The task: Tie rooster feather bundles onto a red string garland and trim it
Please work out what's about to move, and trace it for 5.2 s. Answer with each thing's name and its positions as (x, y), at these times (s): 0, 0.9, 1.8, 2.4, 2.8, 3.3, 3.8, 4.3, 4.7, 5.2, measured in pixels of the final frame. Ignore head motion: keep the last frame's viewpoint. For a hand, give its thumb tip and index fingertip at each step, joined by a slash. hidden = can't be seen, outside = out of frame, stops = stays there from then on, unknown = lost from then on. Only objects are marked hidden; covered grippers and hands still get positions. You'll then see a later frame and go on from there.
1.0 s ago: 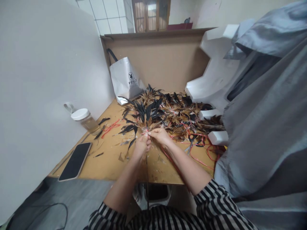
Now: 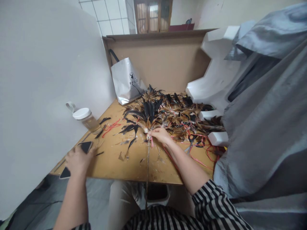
black and brown feather bundle on a stick: (148, 121) (149, 120) (153, 114) (153, 116) (152, 116) (153, 119) (153, 120) (152, 118) stops
left hand: (96, 146)/(84, 146) (97, 145)/(76, 143) (153, 130)/(156, 132) (151, 129)/(155, 133) (152, 130)/(153, 133) (152, 129)/(152, 134) (152, 129)/(153, 131) (152, 128)/(153, 131) (154, 130)/(154, 133) (152, 129)/(152, 135)
right hand: (148, 133)/(151, 136) (148, 132)/(151, 136) (154, 127)/(155, 130) (152, 128)/(153, 130) stops

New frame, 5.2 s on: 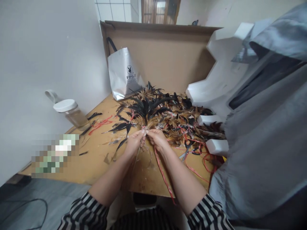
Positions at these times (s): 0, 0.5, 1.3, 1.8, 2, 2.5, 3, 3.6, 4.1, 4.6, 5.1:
black and brown feather bundle on a stick: (145, 117) (139, 117) (140, 119) (138, 116) (138, 116) (139, 116) (139, 117) (140, 117) (142, 117) stops
long red string: (161, 168) (167, 168) (170, 161) (172, 164) (170, 164) (168, 165) (168, 164) (158, 164) stops
small brown feather tuft: hidden hidden (157, 124) (157, 124) (157, 124) (155, 121) (164, 117) (141, 127) (142, 125) stops
left hand: (145, 130)/(145, 137) (141, 128)/(141, 132) (141, 127)/(141, 133) (139, 127)/(141, 130) (139, 127)/(141, 130) (140, 127)/(141, 130) (141, 127)/(141, 131) (141, 128)/(143, 131) (144, 129)/(144, 133) (145, 130)/(146, 130) (144, 129)/(145, 130)
right hand: (145, 130)/(147, 135) (153, 128)/(153, 133) (161, 125)/(164, 127) (161, 124)/(163, 128) (159, 126)/(161, 129) (155, 124)/(159, 126) (166, 120)/(170, 119) (141, 129)/(147, 133) (141, 127)/(146, 132) (148, 125)/(149, 128) (141, 132)/(143, 134)

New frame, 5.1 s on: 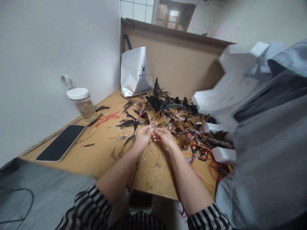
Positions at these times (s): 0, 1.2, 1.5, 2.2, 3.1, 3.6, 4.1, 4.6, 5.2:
long red string: (168, 163) (171, 169) (170, 169) (173, 170) (173, 170) (173, 171) (168, 167) stops
left hand: (156, 128)/(155, 129) (155, 132)/(155, 124) (157, 128)/(159, 125) (153, 134)/(157, 132) (158, 130)/(157, 133) (155, 131)/(155, 131) (149, 128)/(148, 127) stops
right hand: (153, 131)/(153, 133) (153, 126)/(157, 132) (157, 126)/(160, 131) (153, 129)/(159, 137) (155, 128)/(159, 137) (157, 128)/(158, 134) (181, 124)/(180, 124) (179, 122)/(182, 124) (185, 116)/(186, 116)

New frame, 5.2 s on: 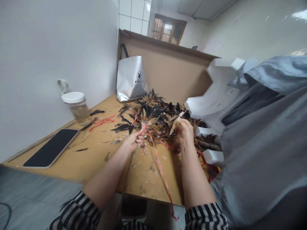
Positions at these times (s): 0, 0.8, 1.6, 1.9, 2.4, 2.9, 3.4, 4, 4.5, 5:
black and brown feather bundle on a stick: (147, 118) (147, 117) (148, 119) (150, 120) (149, 120) (150, 120) (147, 119) (148, 120) (153, 120) (150, 119)
small brown feather tuft: (176, 123) (149, 125) (150, 125) (152, 125) hidden hidden hidden hidden hidden hidden
left hand: (143, 131)/(144, 130) (145, 131)/(146, 131) (145, 131)/(145, 131) (148, 131)/(147, 132) (149, 131)/(148, 133) (150, 132)/(150, 135) (148, 131)/(147, 134) (143, 134)/(145, 131) (151, 136)/(153, 134) (151, 136)/(151, 134)
right hand: (178, 121)/(178, 121) (152, 129)/(149, 131) (150, 131)/(149, 134) (148, 128)/(150, 133) (147, 130)/(151, 134) (148, 131)/(152, 134) (147, 131)/(148, 136) (146, 130)/(151, 137) (150, 131)/(156, 137) (150, 132)/(153, 138)

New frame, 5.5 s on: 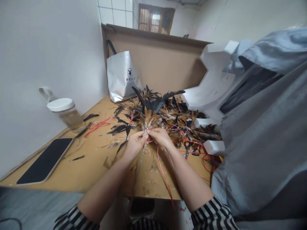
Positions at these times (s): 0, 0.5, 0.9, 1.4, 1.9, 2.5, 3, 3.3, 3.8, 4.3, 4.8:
small brown feather tuft: hidden hidden hidden hidden (180, 136) (165, 121) (149, 124) (146, 124) (145, 123) (145, 123) hidden
left hand: (151, 136)/(150, 137) (147, 132)/(146, 137) (148, 134)/(145, 138) (144, 134)/(142, 135) (142, 134)/(142, 133) (142, 132)/(142, 134) (144, 131)/(144, 134) (144, 131)/(144, 134) (145, 131)/(144, 135) (146, 132)/(144, 137) (144, 131)/(142, 135)
right hand: (146, 130)/(147, 135) (143, 132)/(146, 139) (146, 134)/(147, 137) (161, 129)/(160, 132) (183, 138)/(179, 136) (163, 123)/(162, 125) (147, 128)/(152, 128) (145, 129)/(151, 128) (145, 129)/(149, 127) (145, 129)/(149, 128) (143, 133)/(143, 135)

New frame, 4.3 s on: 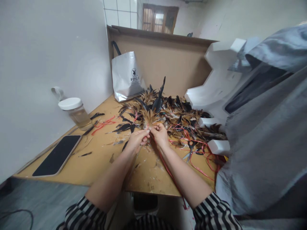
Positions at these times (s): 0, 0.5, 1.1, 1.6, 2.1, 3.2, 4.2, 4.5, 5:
long red string: (167, 168) (166, 167) (168, 170) (168, 172) (171, 174) (169, 172) stops
left hand: (151, 131)/(149, 135) (148, 129)/(146, 133) (147, 132)/(146, 138) (143, 134)/(146, 131) (145, 136)/(147, 127) (150, 133)/(149, 132) (149, 129)/(146, 136) (147, 131)/(147, 135) (150, 132)/(148, 133)
right hand: (149, 127)/(153, 126) (148, 131)/(148, 133) (148, 132)/(149, 135) (147, 131)/(147, 136) (148, 130)/(148, 133) stops

